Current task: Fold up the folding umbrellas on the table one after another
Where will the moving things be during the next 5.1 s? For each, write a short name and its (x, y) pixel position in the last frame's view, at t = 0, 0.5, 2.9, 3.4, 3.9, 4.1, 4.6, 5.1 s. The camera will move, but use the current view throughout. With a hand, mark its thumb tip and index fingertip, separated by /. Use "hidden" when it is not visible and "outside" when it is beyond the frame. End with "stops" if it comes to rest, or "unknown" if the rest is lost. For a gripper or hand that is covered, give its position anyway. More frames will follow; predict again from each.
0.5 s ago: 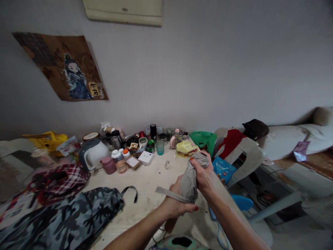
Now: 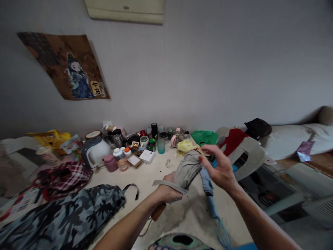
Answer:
light grey folding umbrella with wooden handle: (191, 188) (194, 197) (193, 191) (181, 184) (185, 188) (173, 182) (175, 178) (176, 181)
right hand: (201, 158)/(199, 148) (181, 185)/(171, 187) unknown

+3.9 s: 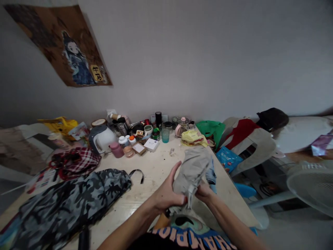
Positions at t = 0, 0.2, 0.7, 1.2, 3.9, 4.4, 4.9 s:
light grey folding umbrella with wooden handle: (189, 178) (178, 172) (178, 168) (180, 169) hidden hidden (220, 165)
grey camouflage folding umbrella: (74, 203) (74, 203) (74, 203) (74, 203) (74, 203) (70, 203) (42, 189)
left hand: (188, 203)/(182, 165) (177, 187)/(180, 180) (181, 185)/(181, 176) (182, 186)/(183, 177) (87, 239)/(82, 239) (90, 221)/(90, 224) (60, 235)/(72, 237)
right hand: (187, 179)/(188, 185) (191, 182)/(196, 188) (186, 179)/(190, 186) (185, 179)/(188, 187) unknown

